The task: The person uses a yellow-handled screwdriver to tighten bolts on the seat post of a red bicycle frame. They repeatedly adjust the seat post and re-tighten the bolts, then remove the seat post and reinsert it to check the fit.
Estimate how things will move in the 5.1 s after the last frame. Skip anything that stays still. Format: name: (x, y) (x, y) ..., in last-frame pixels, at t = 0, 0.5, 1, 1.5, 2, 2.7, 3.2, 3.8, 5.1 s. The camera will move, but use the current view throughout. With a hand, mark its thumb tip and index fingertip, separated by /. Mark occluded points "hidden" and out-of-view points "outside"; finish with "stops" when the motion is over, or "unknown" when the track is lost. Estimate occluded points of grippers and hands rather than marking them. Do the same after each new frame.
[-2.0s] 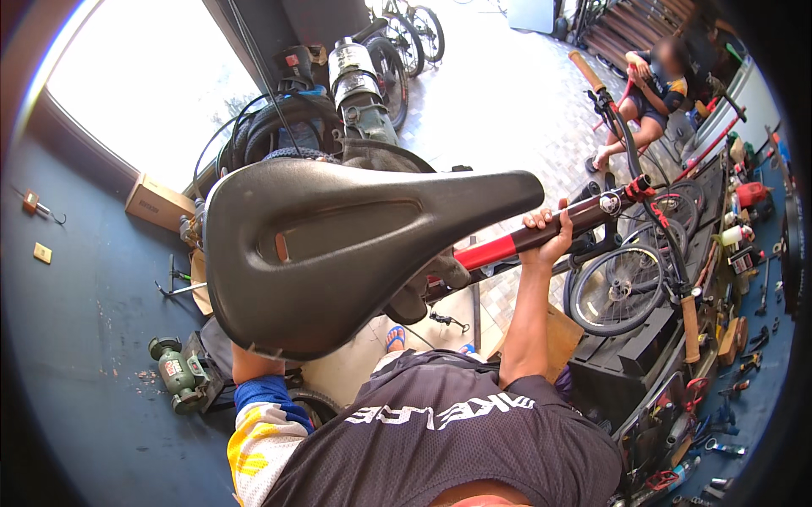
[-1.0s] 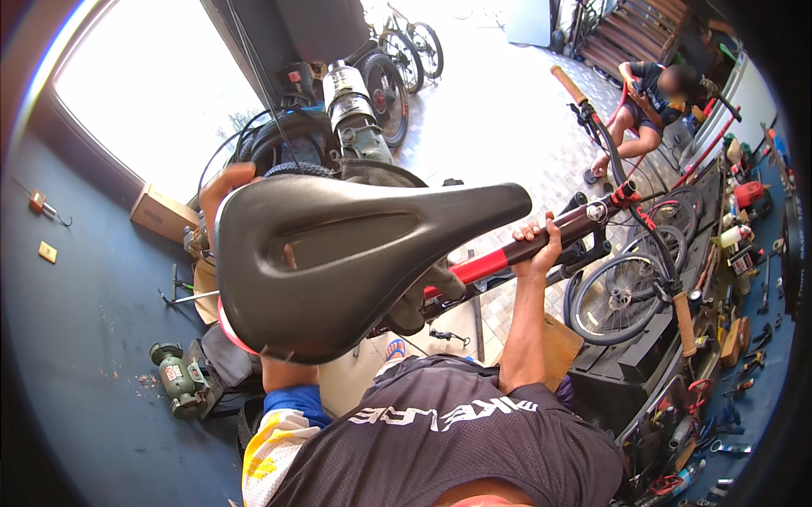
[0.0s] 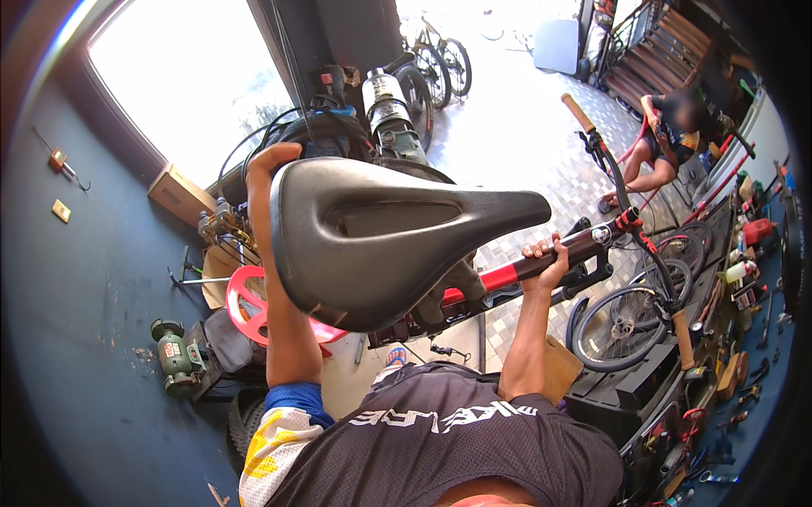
red and black bicycle frame with saddle and handlebar: (505, 274) (505, 276) (505, 274) (504, 285) (515, 293) (552, 284) (591, 245) (576, 365) (514, 500)
left hand: (273, 173)/(284, 165) (275, 164)/(283, 154) (318, 226)/(332, 213) (301, 300)/(310, 263) (403, 248)/(368, 199) (432, 275)/(424, 225) (554, 251)/(539, 168) unknown
right hand: (558, 241)/(556, 234) (560, 244)/(558, 237) (559, 241)/(557, 234) (549, 247)/(549, 236) (564, 244)/(563, 230) (557, 262)/(558, 254) (570, 254)/(564, 247) (597, 295)/(580, 279) (568, 395)/(539, 368)

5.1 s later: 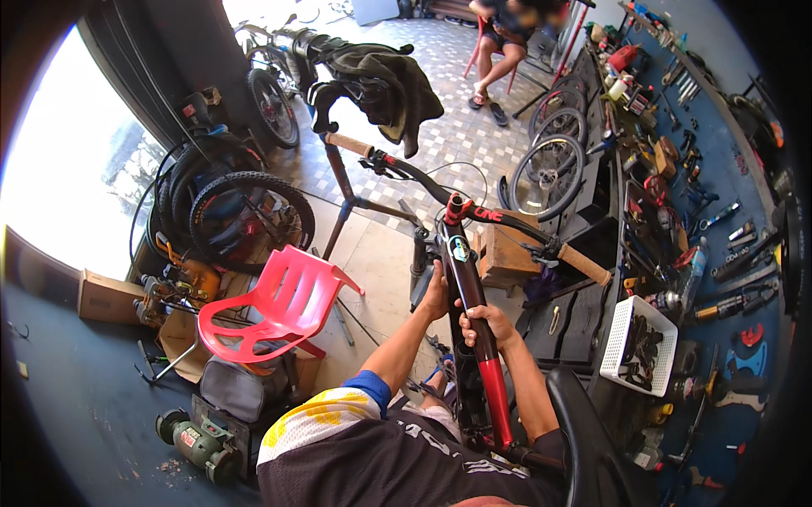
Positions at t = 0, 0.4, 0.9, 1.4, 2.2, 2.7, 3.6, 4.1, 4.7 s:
red and black bicycle frame with saddle and handlebar: (487, 359) (480, 363) (419, 333) (391, 282) (367, 237) (333, 233) (321, 237) (328, 240) (327, 232)
left hand: (433, 260)/(469, 273) (420, 263)/(456, 277) (334, 259)/(380, 259) (292, 256)/(328, 236) (260, 282)/(273, 249) (231, 287)/(245, 254) (225, 286)/(239, 254) stops
right hand: (472, 312)/(457, 304) (457, 315)/(445, 310) (492, 387)/(482, 362) (471, 307)/(484, 304) (446, 195)/(460, 197) (404, 186)/(407, 178) (390, 192)/(425, 182) (302, 174)/(304, 172) (333, 180)/(358, 149)

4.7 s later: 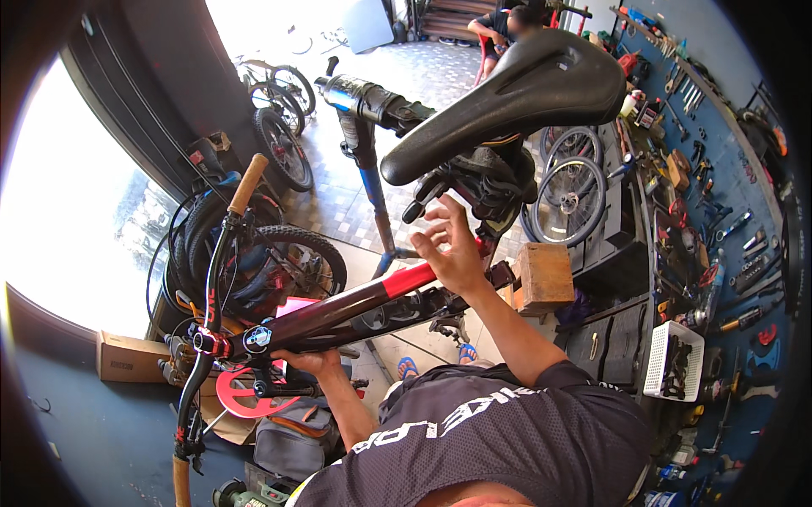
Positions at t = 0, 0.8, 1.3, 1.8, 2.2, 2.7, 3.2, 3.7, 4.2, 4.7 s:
red and black bicycle frame with saddle and handlebar: (386, 288) (385, 293) (402, 284) (397, 284) (396, 284) (393, 281) (394, 279) (399, 281) (399, 286) (387, 286)
black repair stand clamp crank handle: (420, 205) (419, 224) (476, 231) (485, 237) (464, 224) (447, 202) (432, 201) (456, 217) (418, 225) (418, 225)
left hand: (269, 358)/(277, 314) (270, 358)/(279, 316) (274, 350)/(282, 306) (268, 342)/(276, 303) (270, 344)/(282, 300) (274, 346)/(285, 302) (279, 358)/(284, 315) (277, 342)/(286, 301) (274, 347)/(284, 306) (272, 349)/(280, 309)
right hand: (413, 236)/(435, 200) (407, 207)/(394, 235) (465, 229)/(493, 259) (479, 226)/(498, 273) (455, 237)/(436, 236) (424, 199)/(426, 225) (389, 185)/(396, 185) (412, 217)/(420, 221) (453, 319)/(444, 290) (470, 271)/(476, 253)

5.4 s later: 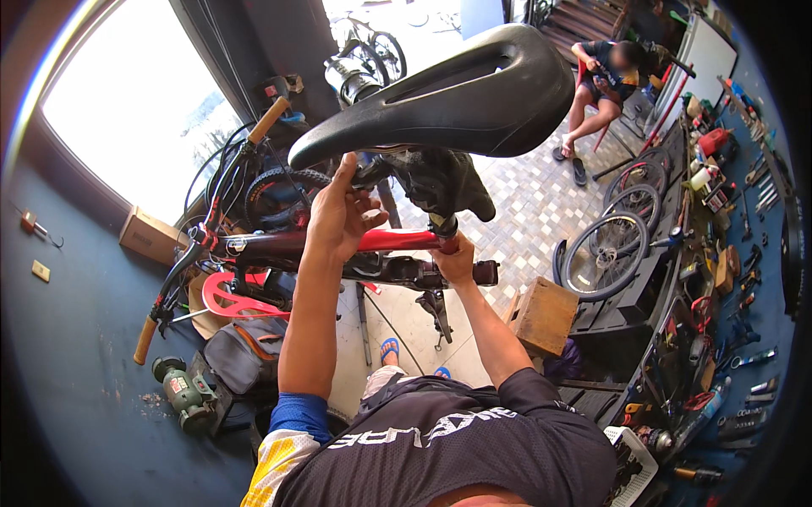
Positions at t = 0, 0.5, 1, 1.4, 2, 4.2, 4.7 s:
red and black bicycle frame with saddle and handlebar: (362, 241) (339, 252) (333, 266) (333, 271) (336, 273) (335, 283) (353, 271)
black repair stand clamp crank handle: (368, 175) (348, 176) (355, 185) (370, 210) (364, 191) (345, 190) (321, 204)
left hand: (348, 156)/(364, 178) (374, 176)/(350, 151) (376, 169)/(336, 153) (376, 213)/(368, 206) (392, 193)/(389, 200) (376, 171)/(365, 157) (369, 228)/(343, 216)

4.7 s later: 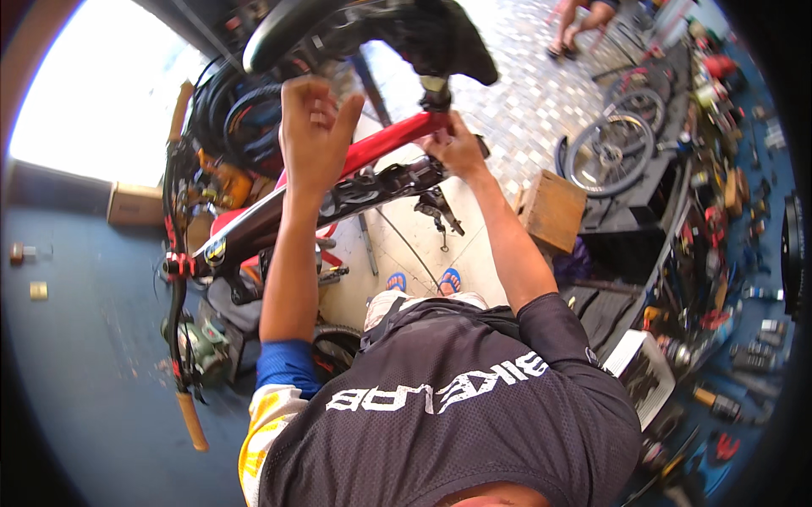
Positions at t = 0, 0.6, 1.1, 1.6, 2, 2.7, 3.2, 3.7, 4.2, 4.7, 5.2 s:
red and black bicycle frame with saddle and handlebar: (349, 160) (340, 193) (340, 193) (340, 193) (340, 193) (340, 193) (340, 193) (340, 193) (340, 177) stops
yellow-handled brush: hidden hidden (525, 487) (530, 475) (523, 503) outside outside (528, 415) (423, 227) (425, 227) (431, 218)
left hand: (363, 100)/(331, 93) (420, 335)/(425, 318) (445, 364)/(454, 350) (457, 374)/(464, 360) (445, 357)/(453, 342) (444, 321)/(447, 306) (409, 270)/(403, 255) (377, 227)/(369, 212) (393, 167)/(368, 143) stops
right hand: (420, 144)/(434, 119) (465, 365)/(479, 357) (501, 492)/(505, 492) (525, 475)/(533, 475) (527, 499)/(528, 505) outside (522, 504)/(520, 504) (530, 425)/(530, 411) (432, 220)/(422, 222) (427, 218)/(418, 223) (432, 209)/(421, 216)

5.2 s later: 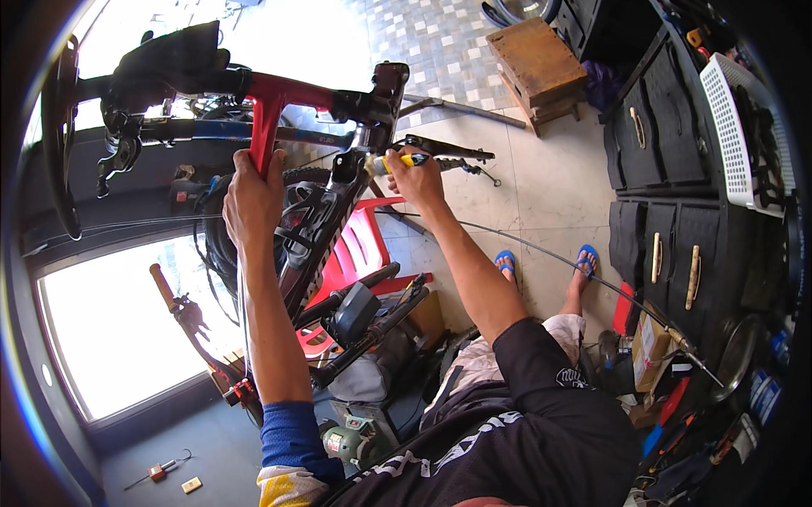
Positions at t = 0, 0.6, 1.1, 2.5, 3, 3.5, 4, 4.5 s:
yellow-handled brush: (396, 162) (398, 164) (391, 184) (404, 162) (394, 172) stops
right hand: (385, 154)/(388, 170) (402, 150)/(400, 163) (381, 181)/(387, 176) (387, 160)/(390, 169) (386, 167)/(390, 173) (394, 172)/(394, 179) (389, 175)/(391, 177) (396, 165)/(395, 173)

